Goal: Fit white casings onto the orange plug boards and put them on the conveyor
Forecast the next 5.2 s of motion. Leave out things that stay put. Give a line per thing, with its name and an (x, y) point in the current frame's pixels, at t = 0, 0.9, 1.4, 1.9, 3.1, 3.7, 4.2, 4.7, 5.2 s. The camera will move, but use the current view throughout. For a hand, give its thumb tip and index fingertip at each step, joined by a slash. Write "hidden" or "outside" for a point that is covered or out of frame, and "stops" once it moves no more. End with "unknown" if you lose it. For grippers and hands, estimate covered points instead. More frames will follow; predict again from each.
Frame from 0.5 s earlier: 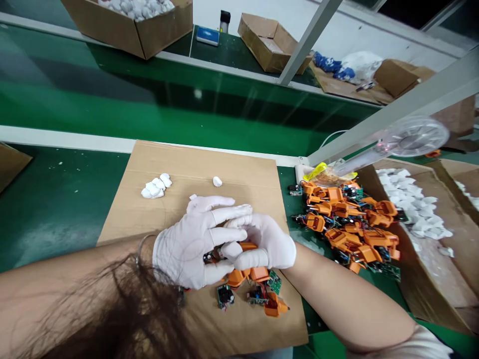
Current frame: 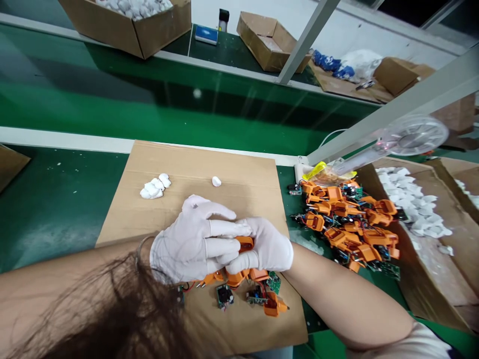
orange plug with circuit board: (243, 243) (241, 247) (237, 243) (238, 242) (237, 246) (233, 243) (233, 241) (233, 247) (236, 253)
white casing: (231, 242) (233, 230) (226, 229) (229, 224) (229, 228) (227, 222) (230, 223) (229, 230) (232, 238)
left hand: (236, 244)/(234, 253) (228, 230)/(244, 213) (236, 235)/(241, 208) (233, 229)/(243, 201) (236, 226)/(239, 213) (232, 227)/(234, 215) (233, 227)/(238, 206) (239, 232)/(241, 214) (242, 240)/(241, 225)
right hand: (226, 279)/(226, 259) (240, 227)/(229, 221) (235, 229)/(236, 222) (237, 221)/(236, 222) (232, 221)/(232, 227) (240, 225)/(237, 215) (239, 222)/(228, 212) (235, 227)/(226, 229) (232, 227)/(235, 243)

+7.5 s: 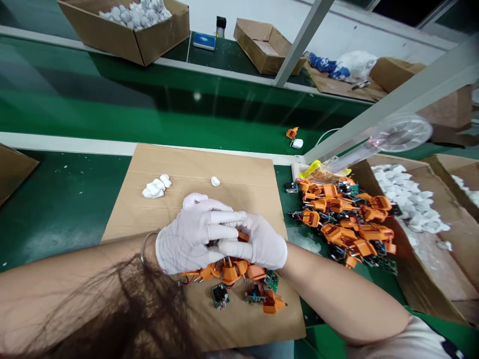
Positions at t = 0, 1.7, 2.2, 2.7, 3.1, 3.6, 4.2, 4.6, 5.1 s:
orange plug with circuit board: (242, 237) (226, 210) (185, 167) (129, 108) stops
white casing: hidden (213, 187) (188, 149) (163, 111) stops
orange plug with circuit board: (210, 270) (210, 270) (210, 270) (210, 270) (210, 270) (210, 270) (210, 270) (214, 249) (212, 230)
white casing: (215, 181) (215, 181) (215, 181) (215, 181) (215, 180) (227, 198) (232, 196) (232, 208) (229, 195)
small white casing piece: hidden hidden (191, 197) (194, 194) (196, 192) (219, 198) hidden hidden hidden
left hand: (231, 240)/(242, 240) (218, 188)/(214, 170) unknown

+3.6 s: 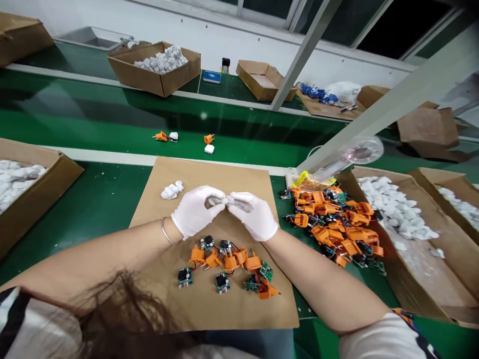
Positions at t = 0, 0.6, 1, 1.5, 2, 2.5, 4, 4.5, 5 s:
orange plug with circuit board: (211, 255) (211, 255) (218, 240) (217, 224) (220, 222) (221, 221) (223, 224) stops
white casing: (229, 199) (233, 197) (233, 206) (230, 196) (235, 204) (233, 207) (233, 201) (232, 213) (233, 211)
left hand: (223, 204)/(223, 200) (204, 241)/(218, 238) (212, 235)/(221, 233) (218, 224)/(228, 215) (221, 220)/(229, 209) (224, 215)/(224, 203) (226, 219)/(225, 207) (226, 222)/(225, 208) (224, 223)/(224, 208)
right hand: (226, 208)/(230, 198) (234, 202)/(236, 196) (239, 201)/(237, 197) (238, 204)/(239, 197) (241, 201)/(238, 199) (232, 211)/(237, 204) (236, 212)/(238, 194) (236, 207)/(231, 202) (234, 213)/(234, 206)

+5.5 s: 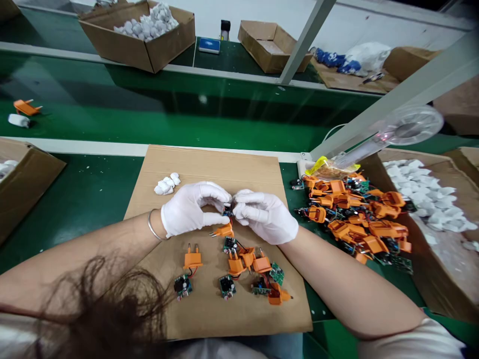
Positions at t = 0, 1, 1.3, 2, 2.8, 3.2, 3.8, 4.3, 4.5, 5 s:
orange plug with circuit board: (225, 225) (231, 218) (229, 237) (226, 243) (227, 240) (232, 240) (234, 230) (233, 238) stops
white casing: (237, 210) (235, 212) (235, 214) (235, 219) (237, 216) (241, 217) (242, 222) (240, 217) stops
left hand: (230, 223)/(227, 204) (234, 225)/(241, 196) (244, 237)/(243, 207) (237, 241)/(247, 209) (236, 230)/(246, 213) (242, 234)/(245, 208) (235, 239)/(253, 213) (232, 223)/(241, 211) (231, 222)/(241, 214) (233, 224)/(243, 217)
right hand: (238, 214)/(238, 205) (230, 215)/(233, 210) (229, 227)/(235, 225) (232, 233)/(227, 210) (233, 235)/(233, 214) (226, 227)/(225, 200) unknown

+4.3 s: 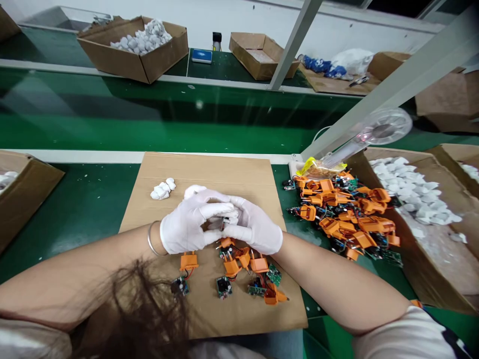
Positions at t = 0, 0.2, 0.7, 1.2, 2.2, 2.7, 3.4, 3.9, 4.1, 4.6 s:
orange plug with circuit board: (226, 238) (225, 236) (225, 238) (233, 239) (232, 231) (231, 227) (221, 219) (221, 226) stops
white casing: (232, 217) (231, 218) (232, 218) hidden hidden (219, 216) (214, 202) (218, 210) stops
left hand: (225, 224)/(233, 212) (225, 223)/(233, 215) (226, 225)/(235, 218) (228, 236)/(239, 218) (227, 244)/(230, 233) (224, 225)/(230, 210) (217, 208)/(221, 181) (223, 218)/(227, 196) (224, 220)/(227, 195) (224, 218)/(227, 199)
right hand: (222, 233)/(212, 202) (225, 227)/(222, 203) (228, 230)/(222, 207) (225, 242)/(225, 224) (213, 249)/(218, 242) (215, 223)/(217, 215) (219, 199)/(214, 200) (217, 208)/(213, 208) (214, 208)/(214, 209) (213, 216)/(223, 218)

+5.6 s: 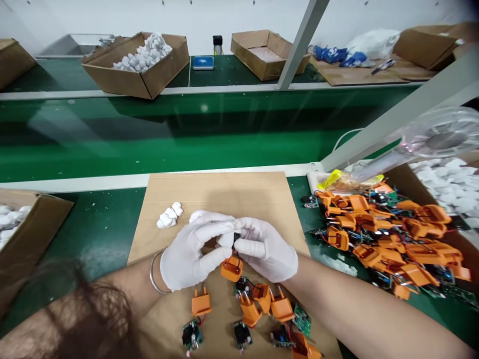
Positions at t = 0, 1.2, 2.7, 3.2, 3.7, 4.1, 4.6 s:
orange plug with circuit board: (233, 264) (238, 267) (243, 263) (244, 261) (245, 260) (238, 257) (233, 260)
left hand: (228, 248)/(241, 226) (230, 251)/(235, 235) (238, 270)/(242, 264) (236, 273)/(243, 272) (244, 273)/(244, 258) (232, 249)/(243, 227) (230, 245)/(238, 224)
right hand: (237, 249)/(232, 234) (242, 250)/(239, 234) (216, 281)/(211, 276) (218, 291)/(210, 262) unknown

